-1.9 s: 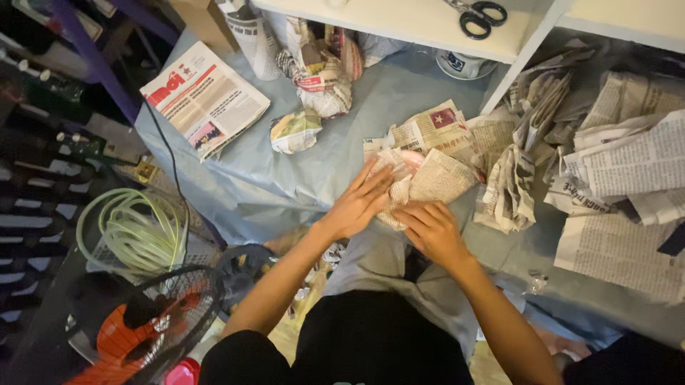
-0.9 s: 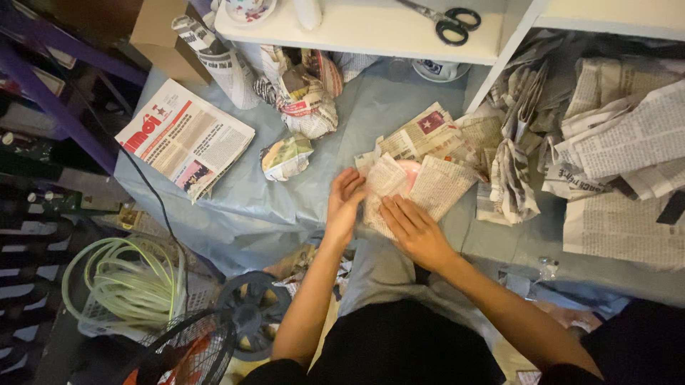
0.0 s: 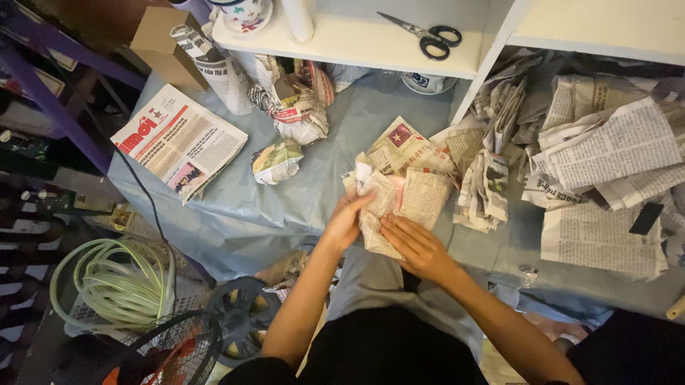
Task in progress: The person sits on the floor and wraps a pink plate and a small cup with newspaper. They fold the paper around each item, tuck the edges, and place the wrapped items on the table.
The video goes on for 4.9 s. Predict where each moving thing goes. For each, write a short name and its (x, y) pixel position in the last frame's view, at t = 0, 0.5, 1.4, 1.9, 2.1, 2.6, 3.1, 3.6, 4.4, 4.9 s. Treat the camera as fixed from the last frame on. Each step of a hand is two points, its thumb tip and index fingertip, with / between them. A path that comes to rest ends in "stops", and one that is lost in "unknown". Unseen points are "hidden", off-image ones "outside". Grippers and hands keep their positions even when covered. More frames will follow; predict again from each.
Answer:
newspaper sheet with red and yellow print: (405, 184) (409, 192) (410, 185) (408, 186) (402, 188) (392, 209) (392, 204) (398, 209) (398, 213) (377, 182)
left hand: (373, 194)/(377, 183) (382, 224)/(386, 204) (372, 254)/(408, 234) (378, 247)/(406, 233) (378, 244)/(408, 233) (373, 250)/(409, 238) (371, 250)/(407, 242) (371, 250)/(406, 244) (385, 244)/(393, 199) (354, 175)/(369, 170)
right hand: (396, 253)/(384, 226) (381, 254)/(381, 234) (415, 218)/(429, 197) (414, 188)/(408, 178) (406, 186)/(404, 174) (419, 209)/(401, 186) (427, 235)/(401, 213) (389, 185)/(398, 148) (415, 168)/(391, 180) (396, 190)/(388, 174)

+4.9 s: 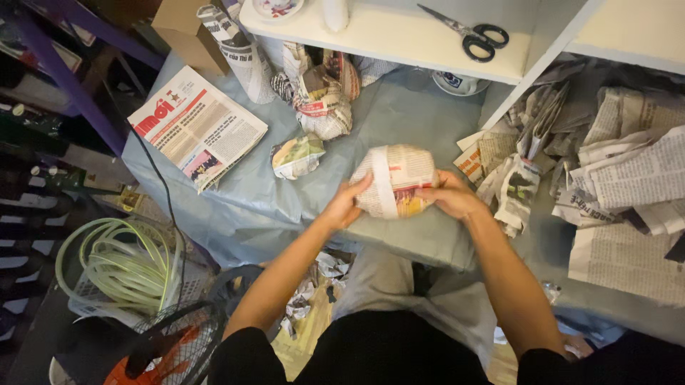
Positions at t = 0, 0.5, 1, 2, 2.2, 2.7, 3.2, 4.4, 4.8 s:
newspaper sheet with red and yellow print: (396, 182) (392, 132) (389, 119) (384, 110) stops
newspaper sheet with blue picture: (512, 194) (512, 194) (512, 194) (512, 194) (512, 194) (496, 192) (457, 215) (459, 212) (455, 220)
left hand: (371, 172)/(385, 167) (344, 110)/(380, 109) (371, 126)/(377, 117) (368, 148)/(350, 125) (377, 166)/(359, 139) (409, 215)/(410, 194) (425, 217)/(419, 190) (427, 260)/(431, 200) (420, 246)/(424, 238)
right hand: (412, 191)/(404, 174) (408, 130)/(403, 116) (405, 115)/(400, 109) (386, 113)/(427, 95) (379, 162)/(405, 134) (462, 220)/(495, 196) (445, 244)/(455, 222) (473, 225)/(503, 198) (468, 226)/(487, 204)

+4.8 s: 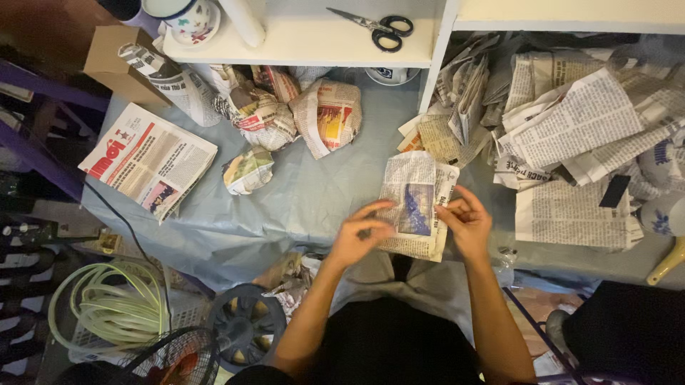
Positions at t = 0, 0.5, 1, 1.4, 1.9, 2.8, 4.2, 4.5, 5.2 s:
newspaper sheet with blue picture: (416, 205) (386, 203) (377, 198) (382, 200) (383, 205) (391, 199) stops
left hand: (393, 236)/(395, 227) (336, 209)/(339, 201) (401, 244)/(391, 217) (410, 279)/(409, 233) (411, 265)/(401, 240) (325, 269)/(307, 256) (349, 240)/(336, 224) (346, 254)/(332, 233) (320, 253)/(313, 220)
right hand: (439, 208)/(452, 184) (433, 216)/(442, 191) (432, 238)/(436, 218) (417, 262)/(439, 233) (416, 266)/(438, 236) (460, 239)/(467, 234) unknown

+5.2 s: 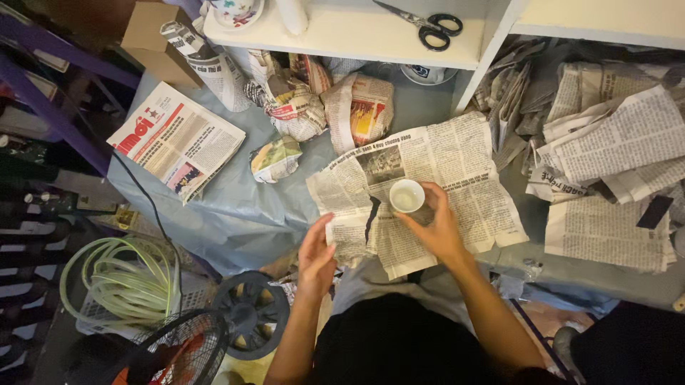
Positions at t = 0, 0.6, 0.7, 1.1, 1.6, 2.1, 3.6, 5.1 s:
newspaper sheet with blue picture: (420, 195) (424, 190) (425, 185) (434, 180) (442, 181) (442, 181) (406, 183) (372, 220)
left hand: (336, 247)/(331, 214) (321, 232)/(331, 195) (338, 238)/(331, 189) (408, 215)/(402, 170) (396, 204)/(420, 187) (386, 219)/(426, 207) (396, 225)/(424, 194) (383, 253)/(390, 241)
right hand: (399, 215)/(423, 183) (399, 217)/(422, 200) (403, 215)/(420, 200) (417, 213)/(418, 196) (452, 227)/(450, 214) (466, 219)/(474, 197) (430, 231)/(432, 225) (391, 255)/(404, 230)

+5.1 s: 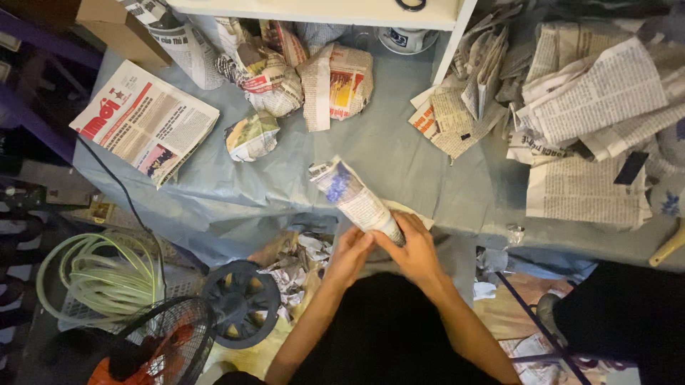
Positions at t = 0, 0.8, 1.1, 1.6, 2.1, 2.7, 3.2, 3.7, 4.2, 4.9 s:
newspaper sheet with blue picture: (358, 200) (381, 244) (382, 256) (403, 270) (389, 273) (382, 301) (379, 296) (361, 256) (362, 239) (342, 197)
left hand: (369, 233)/(376, 221) (381, 278)/(382, 248) (390, 294)/(391, 258) (394, 304)/(381, 245) (405, 293)/(383, 266) (400, 299)/(390, 269) (400, 290)/(388, 250) (347, 223)/(358, 218) (381, 237)/(360, 217) (352, 207)/(331, 176)
right hand: (377, 232)/(390, 208) (387, 278)/(409, 239) (391, 293)/(397, 268) (377, 304)/(389, 287) (381, 300)/(404, 286) (377, 315)/(385, 306) (372, 304)/(378, 287) (385, 277)/(382, 236) (394, 224)/(381, 230) (368, 170)/(351, 157)

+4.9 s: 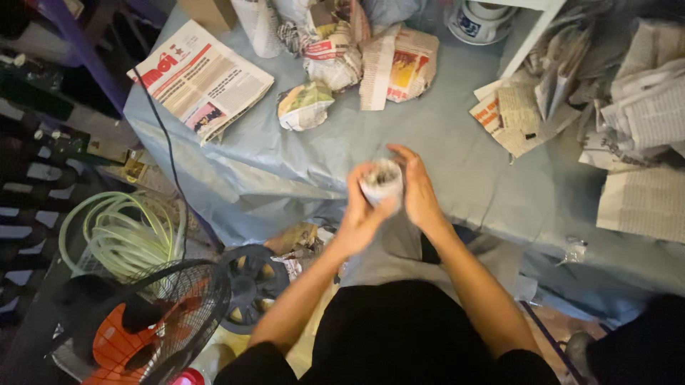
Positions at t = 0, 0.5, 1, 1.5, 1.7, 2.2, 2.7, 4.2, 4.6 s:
newspaper sheet with blue picture: (381, 184) (282, 61) (285, 55) (285, 55) (286, 51) (280, 61) stops
newspaper sheet with dark stripe: (560, 75) (560, 75) (560, 75) (560, 75) (560, 75) (560, 75) (551, 83) (453, 191) (500, 200)
left hand: (388, 198)/(370, 164) (296, 47)/(263, 24) (307, 56)/(264, 28) (302, 56)/(269, 35) (304, 55)/(266, 31) (291, 72)/(270, 47) (411, 177)/(413, 161) (381, 198)/(377, 176) (373, 189)/(384, 180)
right hand: (410, 163)/(393, 149) (381, 177)/(379, 167) (367, 185)/(372, 173) (362, 189)/(368, 177) (364, 190)/(370, 176) (461, 162)/(484, 138) (477, 154)/(520, 129) (470, 243)/(478, 239) (465, 262)/(462, 258)

